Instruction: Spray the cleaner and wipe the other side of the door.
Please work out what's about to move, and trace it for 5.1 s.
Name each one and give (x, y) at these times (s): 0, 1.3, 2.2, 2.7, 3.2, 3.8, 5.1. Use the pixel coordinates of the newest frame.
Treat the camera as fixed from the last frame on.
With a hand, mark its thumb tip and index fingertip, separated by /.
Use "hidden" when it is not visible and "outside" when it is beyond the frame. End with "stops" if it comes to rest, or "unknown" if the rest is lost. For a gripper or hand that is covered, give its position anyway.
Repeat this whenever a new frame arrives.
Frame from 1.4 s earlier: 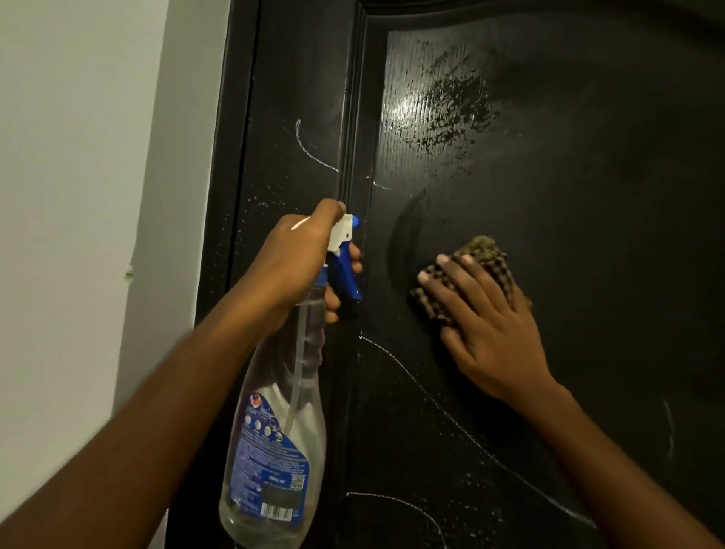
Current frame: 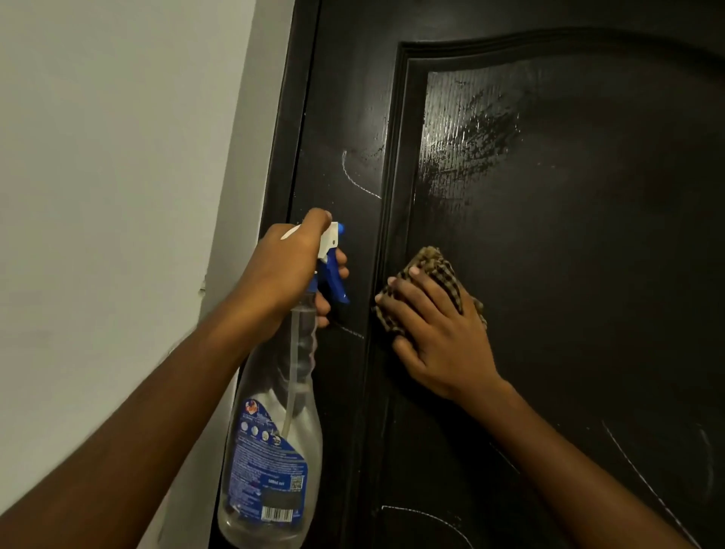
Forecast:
clear spray bottle with blue trigger: (283, 396) (171, 419) (128, 438) (127, 428) (121, 434) (105, 500) outside
checkered cleaning cloth: (426, 292) (327, 170) (326, 177) (331, 202) (330, 335) (346, 251) (320, 300)
left hand: (324, 209)/(345, 251) (199, 211)/(246, 267) (180, 228)/(226, 281) (177, 224)/(223, 281) (179, 226)/(220, 283) (196, 280)/(232, 338) (147, 415)/(164, 462)
right hand: (395, 330)/(384, 294) (307, 202)/(290, 162) (294, 209)/(286, 167) (318, 236)/(296, 197) (309, 376)/(286, 332) (327, 283)/(316, 240) (297, 338)/(285, 292)

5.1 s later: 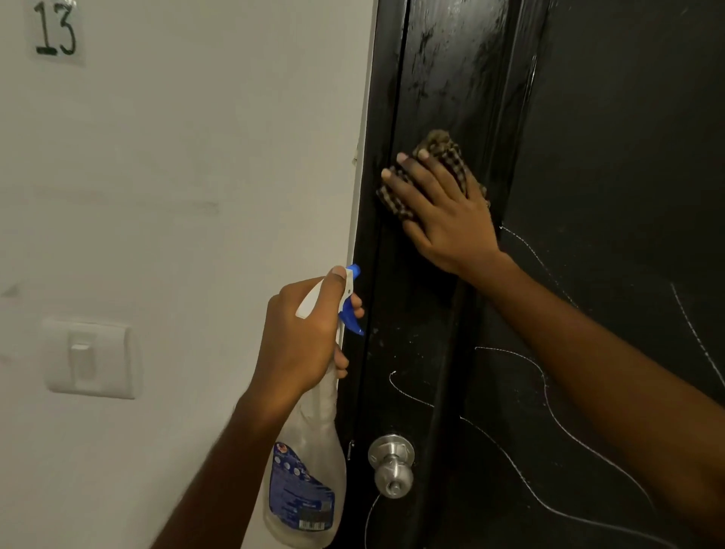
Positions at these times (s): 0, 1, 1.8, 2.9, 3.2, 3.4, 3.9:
clear spray bottle with blue trigger: (314, 419) (316, 419) (466, 427) (441, 378) (439, 363) (446, 368) (510, 388)
checkered cleaning cloth: (431, 177) (419, 302) (641, 272) (526, 276) (537, 156) (515, 261) (642, 239)
left hand: (331, 270)/(357, 303) (337, 265)/(364, 302) (499, 278)/(503, 316) (453, 250)/(467, 282) (452, 231)/(465, 266) (458, 237)/(473, 271) (525, 258)/(537, 291)
right hand: (406, 215)/(394, 170) (396, 330)/(388, 293) (605, 285)/(644, 251) (495, 307)/(490, 269) (498, 185)/(499, 144) (485, 295)/(476, 257) (591, 248)/(621, 204)

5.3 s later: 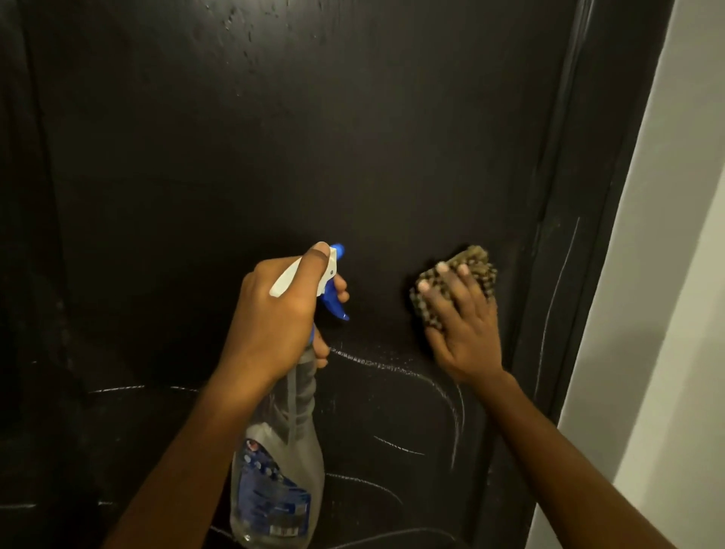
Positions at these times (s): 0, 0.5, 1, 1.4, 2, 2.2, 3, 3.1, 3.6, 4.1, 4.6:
clear spray bottle with blue trigger: (288, 413) (424, 392) (546, 387) (526, 370) (511, 374) (506, 372) (512, 350) (516, 364) (527, 456) (525, 497) (518, 512)
checkered cleaning cloth: (454, 285) (495, 297) (644, 252) (596, 166) (569, 202) (565, 190) (579, 153) (572, 203) (579, 301) (526, 394) (543, 327)
left hand: (319, 243)/(343, 288) (436, 245)/(450, 282) (564, 243)/(565, 283) (545, 225)/(540, 264) (524, 235)/(526, 273) (515, 236)/(519, 272) (535, 210)/(532, 250) (537, 226)/(536, 264) (527, 344)/(540, 361) (512, 383)/(519, 406) (503, 390)/(503, 411)
right hand: (427, 313)/(424, 274) (470, 328)/(468, 292) (616, 264)/(644, 234) (556, 176)/(583, 134) (534, 220)/(549, 177) (531, 212)/(542, 170) (543, 177)/(563, 128) (539, 229)/(558, 185) (555, 322)/(561, 286) (500, 420)/(505, 382) (512, 342)/(524, 310)

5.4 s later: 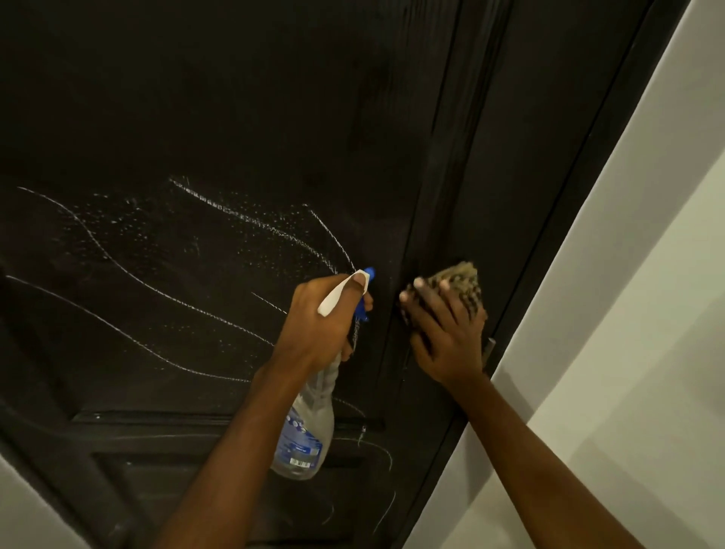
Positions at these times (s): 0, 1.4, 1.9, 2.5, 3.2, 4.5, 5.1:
clear spray bottle with blue trigger: (316, 394) (179, 372) (193, 382) (102, 365) (78, 368) outside outside
checkered cleaning cloth: (445, 295) (373, 200) (395, 217) (319, 260) (341, 179) (240, 161) (190, 215)
left hand: (358, 274)/(368, 304) (209, 246)/(239, 275) (242, 254)/(259, 286) (126, 229)/(169, 260) (120, 223)/(148, 260) (12, 232)/(46, 267) outside
right hand: (412, 321)/(411, 283) (334, 217)/(352, 167) (355, 238)/(376, 190) (291, 281)/(293, 236) (298, 196)/(328, 143) (197, 178)/(220, 121) (157, 233)/(170, 184)

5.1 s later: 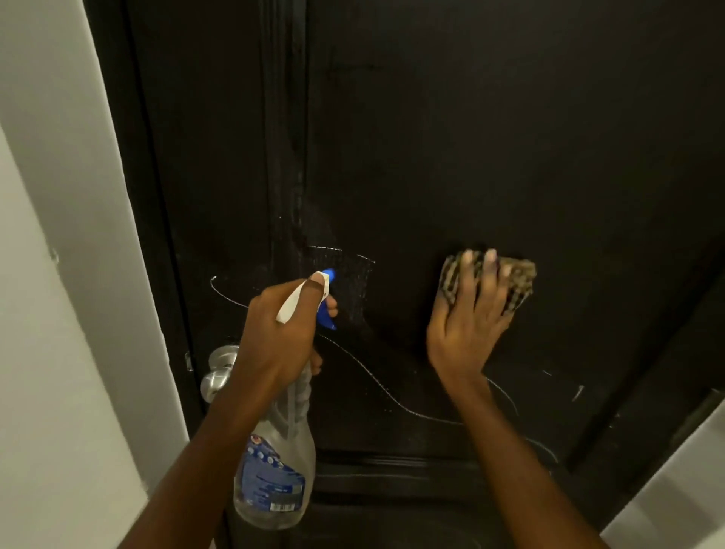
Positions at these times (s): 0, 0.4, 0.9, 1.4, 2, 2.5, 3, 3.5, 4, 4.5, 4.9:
clear spray bottle with blue trigger: (287, 413) (260, 407) (214, 421) (170, 394) (128, 386) (89, 387) (113, 397) (167, 453) (227, 483) (244, 483) (212, 501)
checkered cleaning cloth: (487, 282) (422, 315) (339, 262) (349, 139) (316, 133) (306, 173) (326, 285) (355, 283) (372, 306) (388, 356) (368, 346)
left hand: (316, 274)/(334, 298) (311, 276)/(324, 305) (242, 282)/(261, 298) (195, 232)/(224, 264) (153, 212)/(189, 252) (122, 213)/(151, 230) (162, 236)/(185, 257) (217, 308)/(239, 338) (244, 373)/(272, 393) (252, 393)/(277, 398) (207, 396)/(242, 406)
right hand: (442, 296)/(469, 254) (392, 338)/(396, 294) (313, 298)/(302, 250) (314, 175)/(312, 114) (284, 179)/(272, 128) (279, 219)/(264, 176) (315, 321)/(281, 288) (330, 306)/(327, 267) (347, 319)/(352, 282) (364, 364)/(374, 333) (346, 359)/(351, 325)

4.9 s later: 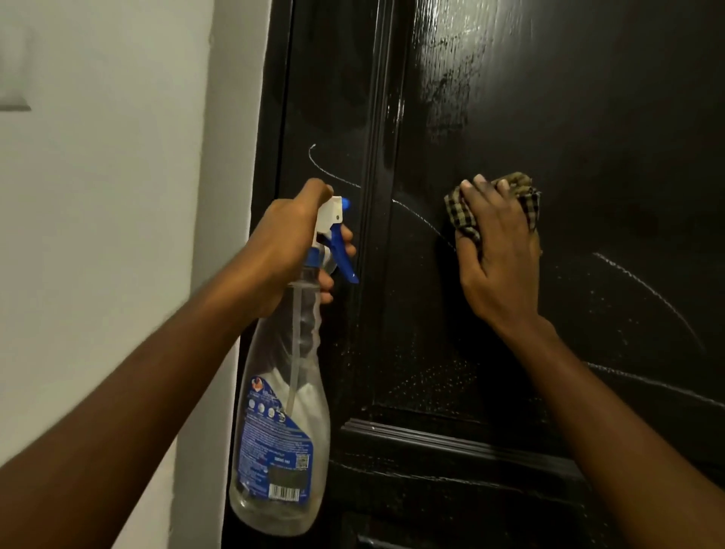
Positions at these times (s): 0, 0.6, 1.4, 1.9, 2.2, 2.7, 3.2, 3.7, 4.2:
clear spray bottle with blue trigger: (291, 371) (186, 332) (173, 313) (172, 311) (174, 311) (191, 321) (240, 350) (306, 389) (340, 388)
checkered cleaning cloth: (492, 206) (388, 131) (314, 99) (321, 90) (344, 104) (401, 177) (429, 216) (568, 187) (630, 273)
left hand: (327, 185)/(353, 230) (232, 150)/(264, 202) (225, 144)/(258, 199) (224, 142)/(258, 199) (224, 140)/(259, 196) (235, 146)/(267, 198) (294, 180)/(321, 235) (368, 231)/(382, 281) (390, 235)/(407, 281)
right hand: (462, 233)/(471, 181) (363, 160)/(363, 108) (298, 137)/(279, 102) (300, 132)/(286, 93) (342, 142)/(314, 111) (390, 217)/(377, 173) (420, 252)/(401, 212) (525, 195)/(571, 149) (583, 293)/(609, 239)

